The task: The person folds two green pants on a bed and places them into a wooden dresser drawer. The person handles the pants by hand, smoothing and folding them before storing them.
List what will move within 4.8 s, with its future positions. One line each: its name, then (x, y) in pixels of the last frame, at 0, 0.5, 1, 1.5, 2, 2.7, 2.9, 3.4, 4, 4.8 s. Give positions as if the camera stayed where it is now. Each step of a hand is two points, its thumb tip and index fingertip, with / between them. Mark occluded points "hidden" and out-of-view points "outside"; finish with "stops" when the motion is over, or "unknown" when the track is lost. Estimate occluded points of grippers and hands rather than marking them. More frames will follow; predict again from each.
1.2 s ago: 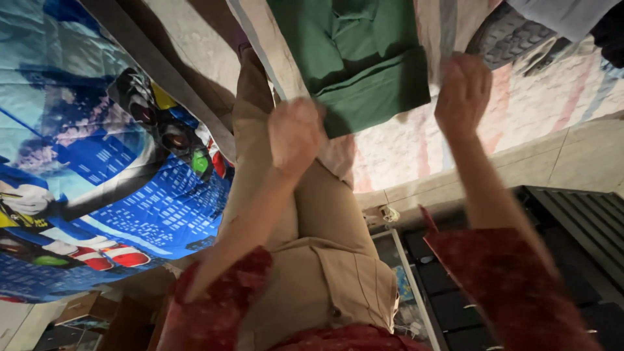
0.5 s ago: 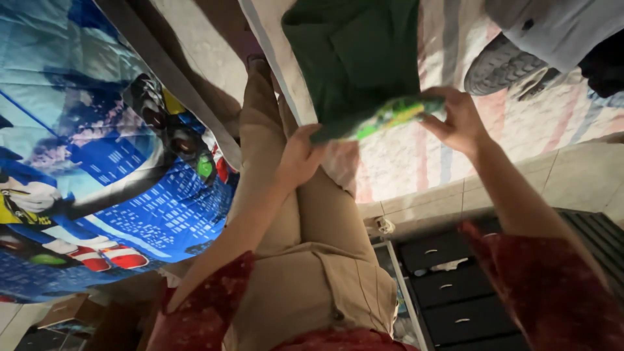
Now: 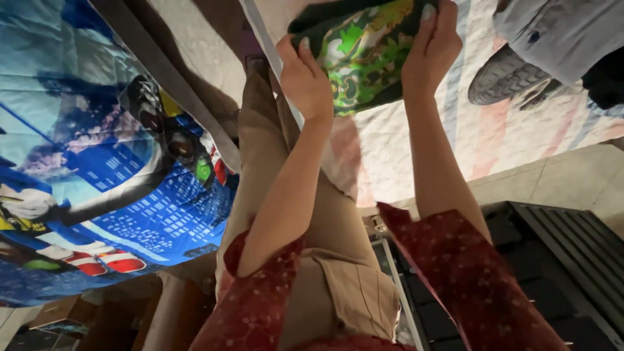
green T-shirt with graphic print: (363, 57) (355, 55) (402, 137) (427, 226) (401, 317) outside outside outside (310, 343) outside
left hand: (302, 43)/(293, 35) (285, 26)/(280, 27) (333, 115)/(318, 96) (423, 158)/(416, 138) (445, 300)/(419, 293) outside outside outside (321, 341)/(328, 340) outside
right hand: (433, 9)/outside (400, 16)/(430, 2) (380, 208)/(400, 175) (466, 284)/(453, 249) outside/(402, 339) outside outside outside outside outside

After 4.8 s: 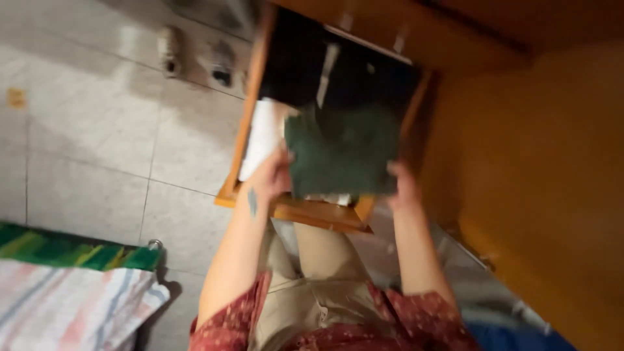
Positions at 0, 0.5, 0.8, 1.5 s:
green T-shirt with graphic print: (343, 153) outside outside outside
left hand: (288, 154)/(304, 141) outside outside outside
right hand: (391, 165)/(383, 152) (199, 341)/(173, 322) outside outside

